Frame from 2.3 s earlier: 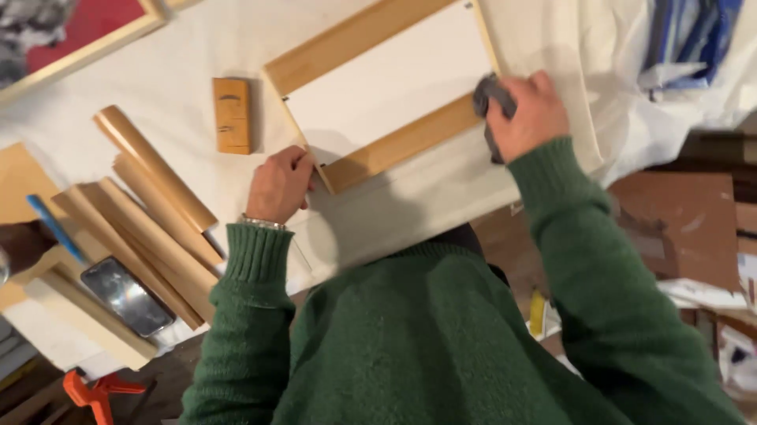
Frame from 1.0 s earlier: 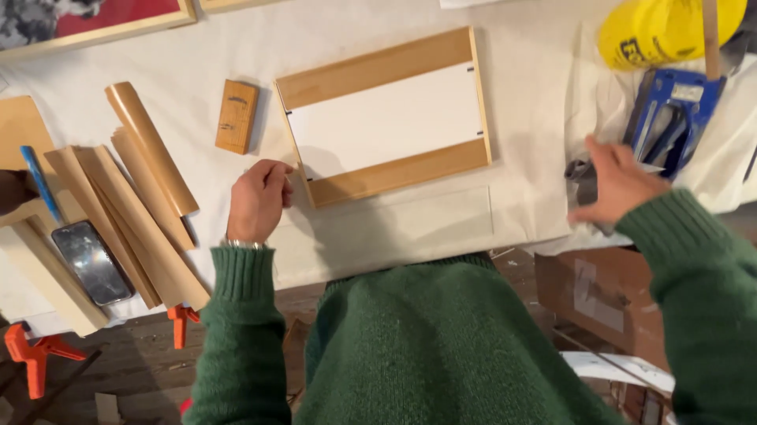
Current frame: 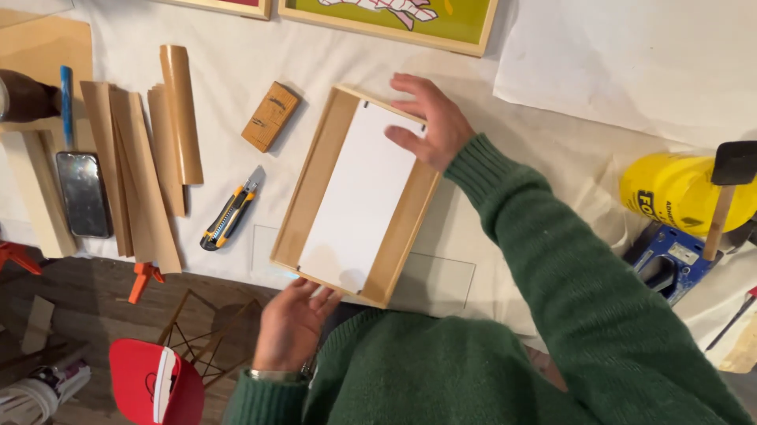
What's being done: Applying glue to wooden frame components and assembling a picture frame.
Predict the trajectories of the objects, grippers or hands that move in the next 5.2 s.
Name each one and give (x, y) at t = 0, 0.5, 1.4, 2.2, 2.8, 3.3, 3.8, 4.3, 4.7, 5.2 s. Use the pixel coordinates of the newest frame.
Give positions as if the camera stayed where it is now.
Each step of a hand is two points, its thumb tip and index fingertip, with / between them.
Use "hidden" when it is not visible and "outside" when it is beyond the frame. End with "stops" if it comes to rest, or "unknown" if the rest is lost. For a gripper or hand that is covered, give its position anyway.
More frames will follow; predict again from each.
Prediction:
wooden picture frame with white backing: (357, 195) (379, 157) (345, 129) stops
short brown paper tape strip: hidden hidden hidden hidden hidden (105, 128) (312, 257) (322, 292) (398, 299) (416, 290)
left hand: (304, 284)/(318, 267) (341, 265)/(349, 246) (332, 240)/(343, 230) (194, 321)/(188, 325) (163, 326)/(147, 324) (157, 318)/(156, 313) (145, 279)/(140, 253) (243, 297)/(261, 290) (299, 275)/(300, 261) (354, 303)/(359, 295)
right hand: (393, 134)/(403, 79) (432, 175)/(459, 130) (444, 167)/(470, 135) (170, 210)/(148, 169) (171, 187)/(150, 163) (135, 171)/(123, 164) (364, 269)/(364, 257) (392, 292)/(387, 282) (447, 286)/(448, 279) (479, 277)/(477, 271)

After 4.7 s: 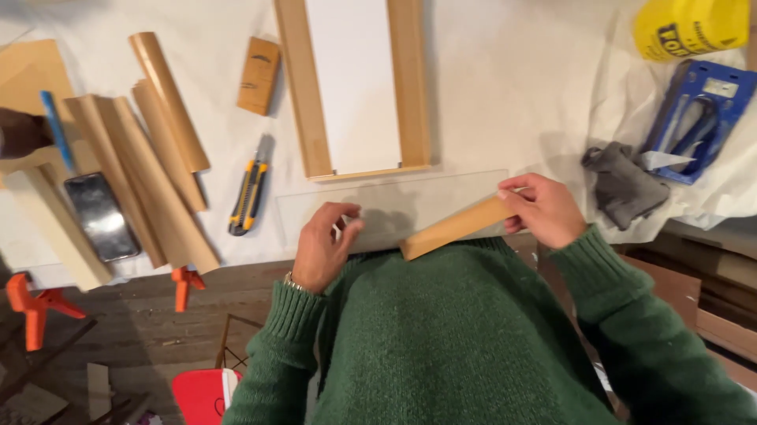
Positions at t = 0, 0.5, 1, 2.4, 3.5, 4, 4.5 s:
short brown paper tape strip: (459, 227) (481, 204) (400, 208) (448, 194) (398, 226) (388, 221) (385, 217)
black foam brush with wooden handle: hidden outside outside outside (452, 198) (399, 222) (439, 211)
left hand: (357, 226)/(353, 213) (425, 229)/(429, 218) (345, 215)/(337, 206) (355, 204)/(343, 193) (337, 221)/(333, 208) (334, 250)/(345, 233) (333, 247)/(343, 231)
right hand: (507, 195)/(504, 191) (537, 176)/(531, 174) (549, 199)/(556, 201) outside (491, 193)/(478, 196) (407, 220)/(416, 216) (454, 219)/(456, 212)

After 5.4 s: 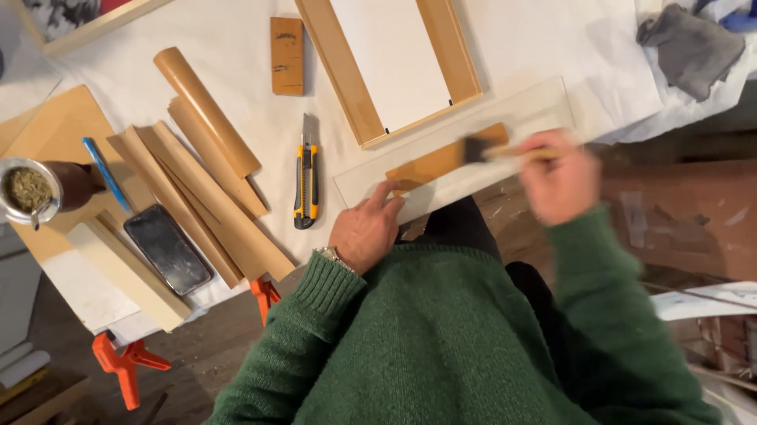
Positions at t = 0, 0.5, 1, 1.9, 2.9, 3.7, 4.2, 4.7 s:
short brown paper tape strip: (446, 159) (463, 139) stops
black foam brush with wooden handle: (506, 151) (607, 155) (436, 216) (367, 232) (545, 119) (433, 182) (707, 34) outside
yellow and black utility knife: (306, 175) (304, 159) (445, 127) hidden (349, 84) (291, 168) (274, 204) (274, 204)
left hand: (392, 221)/(399, 204) (317, 183)/(286, 149) (434, 129)/(429, 117) (456, 110)/(444, 108) (344, 112)/(344, 50) (299, 183)/(287, 177) (335, 166)/(332, 196) (368, 177)/(364, 196)
right hand: (538, 153)/(539, 146) (626, 170)/(633, 167) (439, 222)/(454, 218) (389, 238)/(391, 231) (530, 120)/(538, 121) (463, 180)/(468, 177) (747, 46)/outside outside

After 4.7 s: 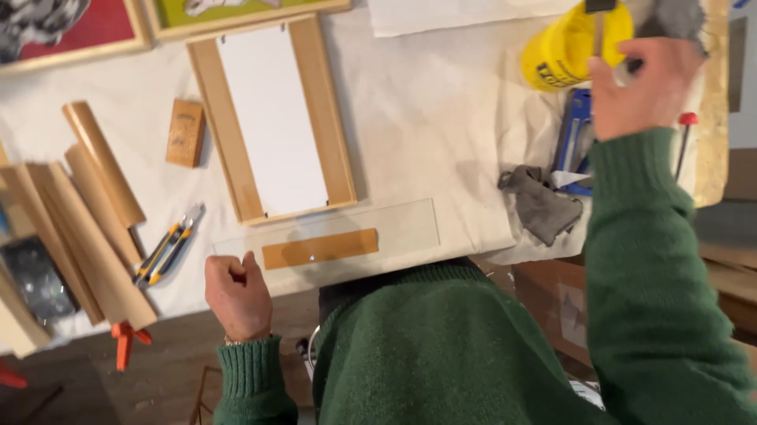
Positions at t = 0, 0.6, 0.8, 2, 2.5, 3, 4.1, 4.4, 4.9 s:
short brown paper tape strip: (321, 248) (321, 248) (290, 258) (231, 211) (235, 213) (242, 211) (255, 205) (258, 202) (263, 203)
black foam brush with wooden handle: (600, 26) (589, 67) (589, 67) hidden hidden hidden hidden hidden hidden
left hand: (251, 253)/(239, 272) (238, 270)/(221, 269) (222, 278)/(205, 273) (199, 252)/(183, 245) (228, 220)/(223, 210) (227, 216)/(225, 208) (239, 224)/(231, 207) (314, 273)/(297, 224) (293, 270)/(263, 223)
right hand: (605, 56)/(624, 57) (395, 238)/(394, 236) (385, 242)/(386, 236) (340, 186)/(344, 188) (361, 195)/(364, 197) (356, 196)/(364, 197) (348, 195)/(361, 197) stops

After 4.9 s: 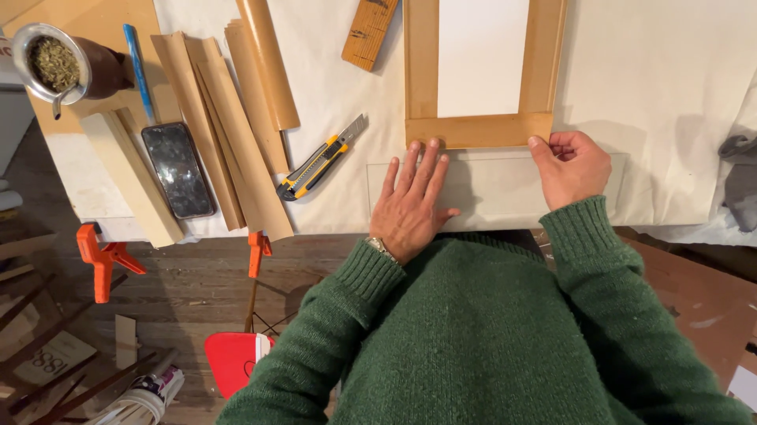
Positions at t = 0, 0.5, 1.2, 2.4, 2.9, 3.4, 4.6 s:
left hand: (455, 213)/(441, 154) (456, 214)/(444, 155) (449, 212)/(438, 155) (440, 209)/(433, 156) (413, 211)/(400, 158) (403, 188)/(377, 134) (383, 200)/(350, 153)
right hand: (535, 139)/(545, 145) (536, 140)/(545, 146) (531, 141)/(540, 147) (451, 186)/(463, 140) (464, 196)/(505, 131) (539, 132)/(594, 81) (512, 149)/(518, 148)

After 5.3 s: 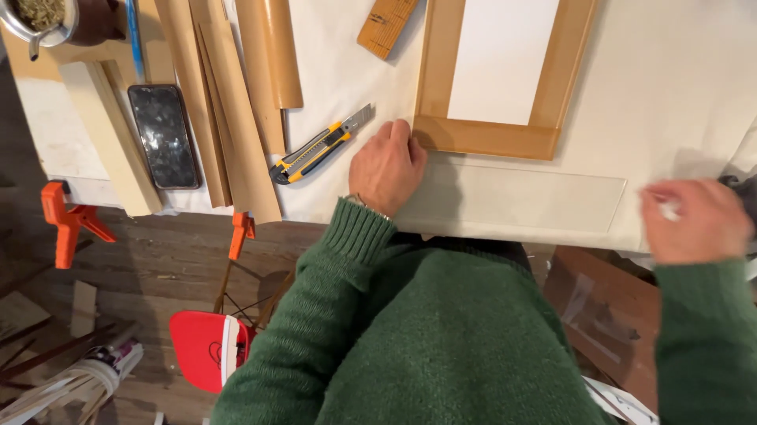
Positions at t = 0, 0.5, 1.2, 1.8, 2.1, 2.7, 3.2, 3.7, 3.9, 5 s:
wooden picture frame with white backing: (504, 45) (504, 45) (504, 45) (504, 45) (504, 45) (504, 45) (504, 45) (504, 45) (513, 39) (517, 276)
gray cloth rag: (744, 196) (744, 196) outside (563, 153) (547, 142) (543, 149) (453, 136) (752, 201) outside outside
short brown paper tape strip: (485, 138) (485, 138) (485, 138) (485, 138) (485, 138) (485, 138) (485, 138) (485, 138) (500, 152) (404, 331)
left hand: (415, 141)/(402, 142) (421, 112)/(406, 130) (379, 121)/(367, 140) (432, 76)/(426, 94) (425, 79)/(412, 96) (423, 82)/(410, 97) (426, 75)/(412, 89) (418, 72)/(418, 79) (441, 76)/(435, 32) (503, 198)/(480, 183)
right hand: (642, 199)/(649, 201) (747, 250)/outside outside (552, 147)/(572, 143) (519, 149)/(533, 132) (509, 153)/(526, 137) (469, 165)/(477, 143) (730, 183)/outside (650, 109)/(681, 67) (667, 387)/(620, 353)

